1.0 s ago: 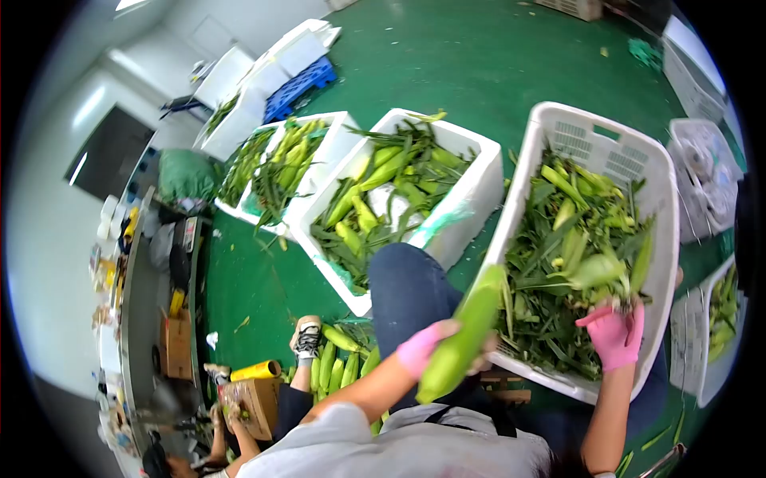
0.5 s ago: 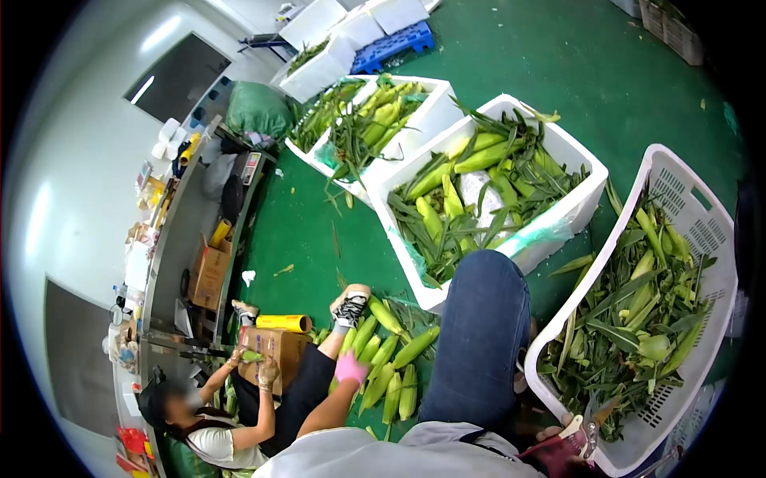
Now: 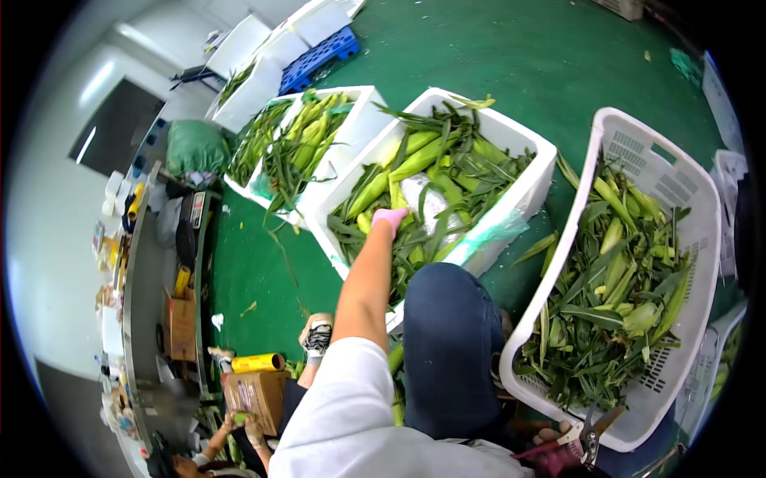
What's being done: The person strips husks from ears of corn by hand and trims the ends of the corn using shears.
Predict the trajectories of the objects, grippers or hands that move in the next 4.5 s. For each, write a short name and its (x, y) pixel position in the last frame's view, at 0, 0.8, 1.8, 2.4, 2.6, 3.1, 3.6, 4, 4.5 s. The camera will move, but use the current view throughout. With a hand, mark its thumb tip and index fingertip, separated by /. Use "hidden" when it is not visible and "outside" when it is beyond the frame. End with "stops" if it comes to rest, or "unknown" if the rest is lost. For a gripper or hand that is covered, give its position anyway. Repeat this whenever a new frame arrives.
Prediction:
green ear of corn in husk: (397, 201) (572, 132) (620, 354) (612, 401) (616, 378) (596, 371) (606, 381) (611, 378) (638, 423)
red-handled pruning shears: (582, 437) (629, 435) (637, 389) (641, 416) (641, 409) (654, 421) (621, 413) (639, 410) (663, 454)
left hand: (403, 209)/(394, 216) (611, 180)/(594, 121) (612, 391)/(635, 330) (603, 400)/(656, 389) (618, 389)/(621, 359) (622, 369)/(622, 343) (587, 408)/(616, 363) (605, 412)/(616, 359) (661, 347)/(654, 355)
right hand: (572, 438)/(547, 409) (611, 470)/(620, 412) (625, 403)/(629, 393) (630, 425)/(628, 392) (617, 432)/(627, 392) (638, 422)/(655, 399) (601, 440)/(627, 400) (622, 425)/(627, 404) (652, 439)/(681, 422)

